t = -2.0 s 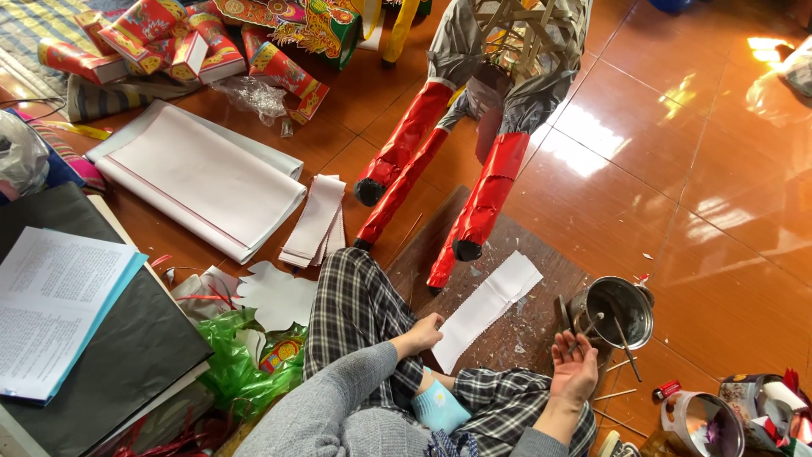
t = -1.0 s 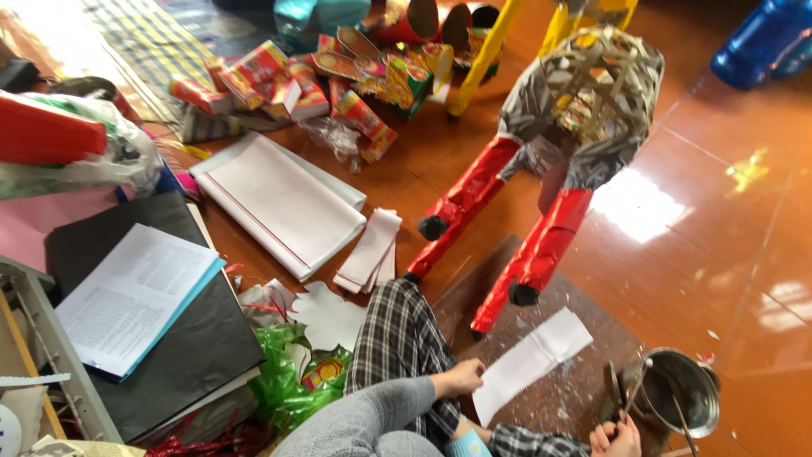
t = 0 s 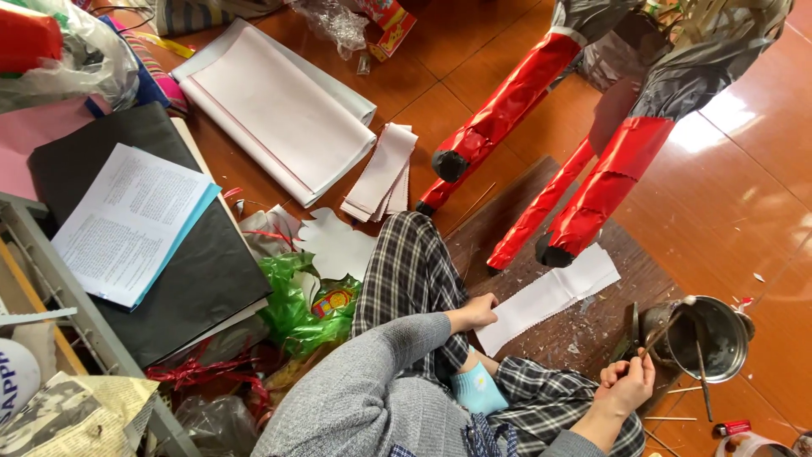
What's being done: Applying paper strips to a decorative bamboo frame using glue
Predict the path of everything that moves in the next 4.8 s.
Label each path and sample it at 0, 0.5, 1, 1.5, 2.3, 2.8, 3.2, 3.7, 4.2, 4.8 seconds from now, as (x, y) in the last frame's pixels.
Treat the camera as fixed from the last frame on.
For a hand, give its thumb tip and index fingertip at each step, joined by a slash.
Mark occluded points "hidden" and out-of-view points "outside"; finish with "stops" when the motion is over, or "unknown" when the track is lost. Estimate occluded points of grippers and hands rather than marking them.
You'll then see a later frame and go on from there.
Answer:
bamboo horse frame with red legs: (622, 79) (622, 79) (622, 79) (622, 79) (647, 48) (646, 37) (623, 40) (613, 47) (611, 61) (606, 68)
wooden glue stick: (664, 328) (680, 330) (686, 343) (693, 357) stops
red paper strip: (634, 150) (634, 150) (634, 150) (623, 147) (691, 164) (633, 138) (616, 142) (614, 129) (611, 116) (609, 128)
white-backed red paper strip: (548, 298) (549, 298) (530, 302) stops
left hand: (494, 319)/(498, 307) (501, 326)/(498, 314) (494, 299)/(499, 289) (545, 163)/(554, 153) (620, 155)/(621, 167) (637, 175)/(617, 111) (654, 165)/(619, 103) (660, 152)/(665, 69) (628, 125)/(626, 93) (618, 134)/(609, 116)
right hand: (634, 356)/(640, 347) (641, 358)/(646, 348) (683, 358)/(670, 354) (618, 201)/(567, 176) (699, 184)/(704, 192) (665, 182)/(653, 179) (634, 104)/(611, 120) (626, 81)/(594, 85) (664, 83)/(612, 85) (653, 108)/(606, 110)

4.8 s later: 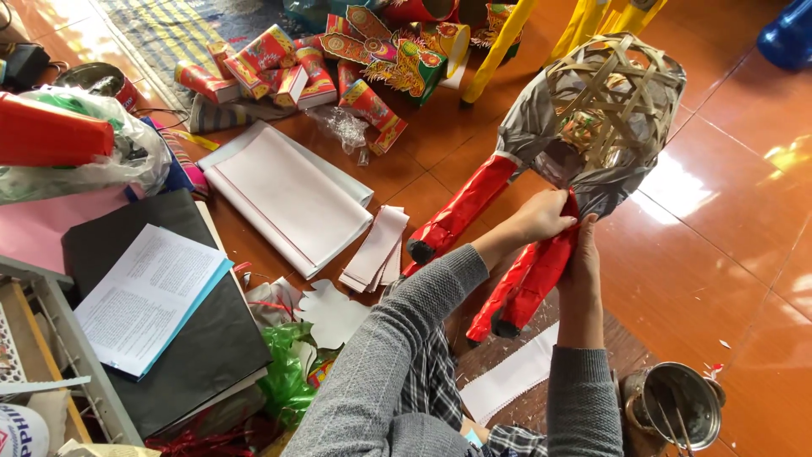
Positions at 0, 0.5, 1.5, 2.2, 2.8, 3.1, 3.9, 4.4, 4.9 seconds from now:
red paper strip: (568, 216) (566, 214) (564, 207) (564, 203) (557, 235) (560, 232) (565, 241) stops
white-backed red paper strip: (514, 374) (514, 374) (514, 374) (514, 374) (514, 374) (514, 374) (527, 370) (530, 376) (533, 376)
left hand: (576, 221)/(567, 206) (571, 218)/(563, 198) (561, 219)/(558, 191) (567, 210)/(557, 185) (556, 251)/(544, 228) (534, 316)/(524, 270) (482, 382)/(480, 373) (487, 392)/(481, 384) (489, 383)/(485, 382)
right hand: (594, 206)/(560, 205) (589, 206)/(564, 200) (583, 204)/(568, 197) (579, 205)/(572, 198) (582, 215)/(568, 211) (573, 214)/(586, 207) (477, 393)/(487, 387) (468, 411)/(489, 385) (503, 416)/(512, 409)

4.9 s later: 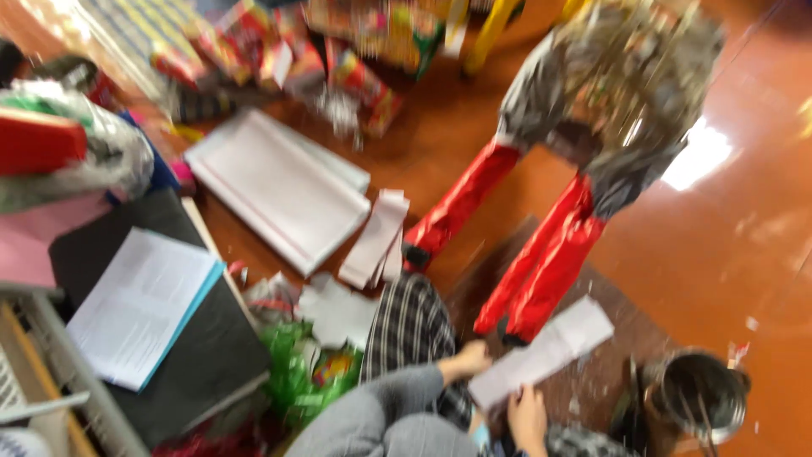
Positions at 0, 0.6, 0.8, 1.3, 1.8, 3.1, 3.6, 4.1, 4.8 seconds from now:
wooden glue stick: (692, 424) (692, 424) (692, 424) (692, 424) (692, 424) hidden hidden (687, 396) (694, 411)
white-backed red paper strip: (542, 353) (543, 345) (541, 344) (539, 344) (535, 346) (539, 344) (539, 346) (537, 339) (524, 349)
left hand: (496, 362)/(492, 360) (491, 381)/(494, 365) (486, 367)/(492, 356) (483, 357)/(489, 355) (483, 356)/(490, 356) (499, 364)/(492, 357) (491, 362)/(490, 363) (489, 358)/(493, 349) (482, 363)/(489, 355)
right hand: (511, 392)/(520, 385) (507, 384)/(509, 381) (507, 384)/(511, 380) (514, 384)/(529, 375) (625, 353)/(601, 356) unknown

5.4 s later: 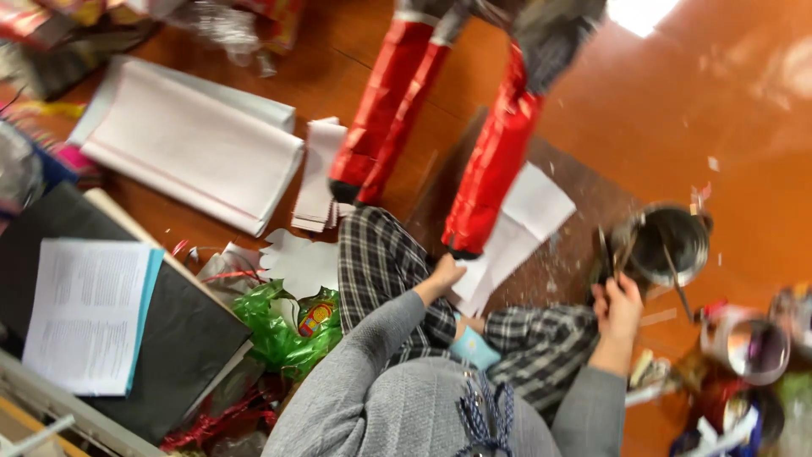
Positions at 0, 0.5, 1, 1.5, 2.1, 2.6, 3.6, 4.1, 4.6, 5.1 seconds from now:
wooden glue stick: (625, 258) (615, 234) (526, 189) (506, 244) (486, 301) (510, 270) (517, 207) (585, 234) (661, 265) (661, 265)
white-backed red paper strip: (495, 235) (492, 228) (494, 231) (496, 223) (491, 222) (480, 248) (476, 245) (478, 248) (478, 249) (546, 228)
left hand: (467, 268)/(462, 258) (469, 272)/(458, 261) (475, 283)/(470, 269) (477, 269)/(477, 271) (478, 266)/(483, 268) (469, 288)/(474, 288) (462, 290)/(464, 288) (460, 291)/(466, 288) (460, 297)/(460, 287) (547, 239)/(549, 225)
right hand: (611, 278)/(618, 270) (602, 269)/(603, 257) (534, 225)/(530, 208) (506, 351)/(494, 326) (519, 363)/(519, 344) (519, 309)/(518, 285) (515, 243)/(513, 224) (556, 248)/(569, 227) (632, 278)/(633, 267) (541, 254)/(539, 260)

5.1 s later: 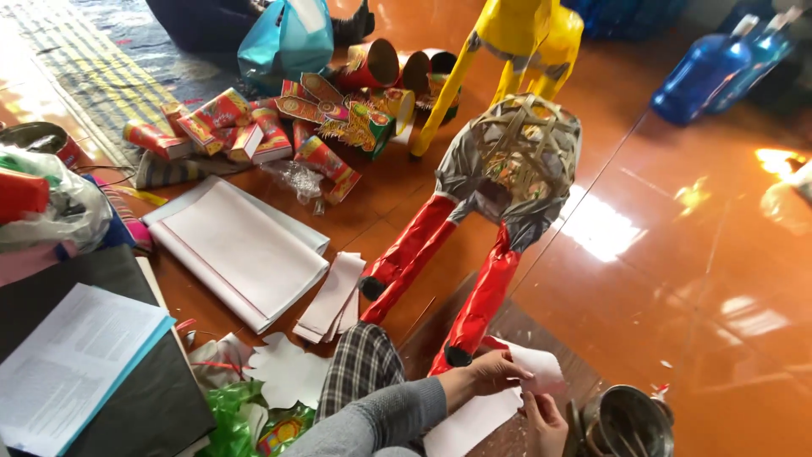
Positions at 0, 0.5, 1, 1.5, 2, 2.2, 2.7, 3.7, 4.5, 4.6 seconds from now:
white-backed red paper strip: (530, 366) (543, 304) (543, 253) (483, 214) (485, 226) (481, 230) (495, 204) (524, 216) (524, 227) (524, 224)
left hand: (531, 376)/(532, 366) (469, 258)/(479, 251) (489, 221)/(493, 226) (496, 206)/(505, 233) (476, 214)/(491, 224) (483, 218)/(490, 227) (514, 217)/(504, 224) (530, 252)/(546, 220) (525, 309)/(522, 285) (524, 308)/(522, 283)
right hand: (525, 388)/(523, 396) (565, 350)/(570, 339) (564, 262)/(562, 250) (499, 218)/(502, 223) (485, 238)/(487, 235) (488, 251)/(500, 254) (539, 234)/(537, 222) (544, 220)/(538, 229) (516, 250)/(503, 253) (518, 250)/(503, 254)

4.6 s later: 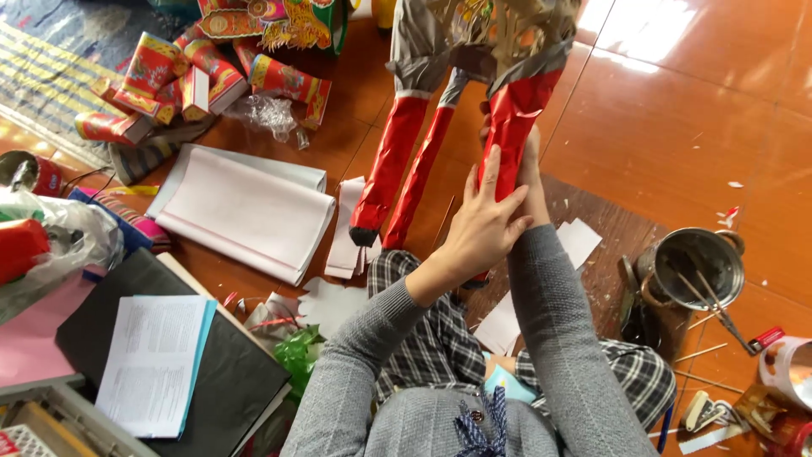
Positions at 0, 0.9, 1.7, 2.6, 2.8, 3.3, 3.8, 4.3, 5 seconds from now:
bamboo horse frame with red legs: (469, 71) (450, 73) (455, 83) stops
white-backed red paper strip: (523, 94) (500, 96) (505, 105) stops
white-backed red paper strip: (511, 311) (511, 311) (524, 292) (527, 290) (527, 286) (520, 283) (526, 279) (519, 289) (516, 281)
left hand: (534, 221)/(526, 189) (485, 272)/(486, 220) (485, 325)/(489, 320) (499, 340)/(490, 334) (491, 335)/(494, 327) (483, 317)/(491, 311) (488, 308)/(492, 307) (480, 300)/(483, 301) (493, 299)/(496, 312)
right hand: (518, 138)/(503, 144) (489, 71)/(567, 38) (495, 326)/(505, 315) (512, 323)/(513, 312) (507, 325)/(508, 315) (495, 335)/(497, 341) (507, 337)/(502, 328) (509, 325)/(505, 341) (483, 334)/(484, 332)

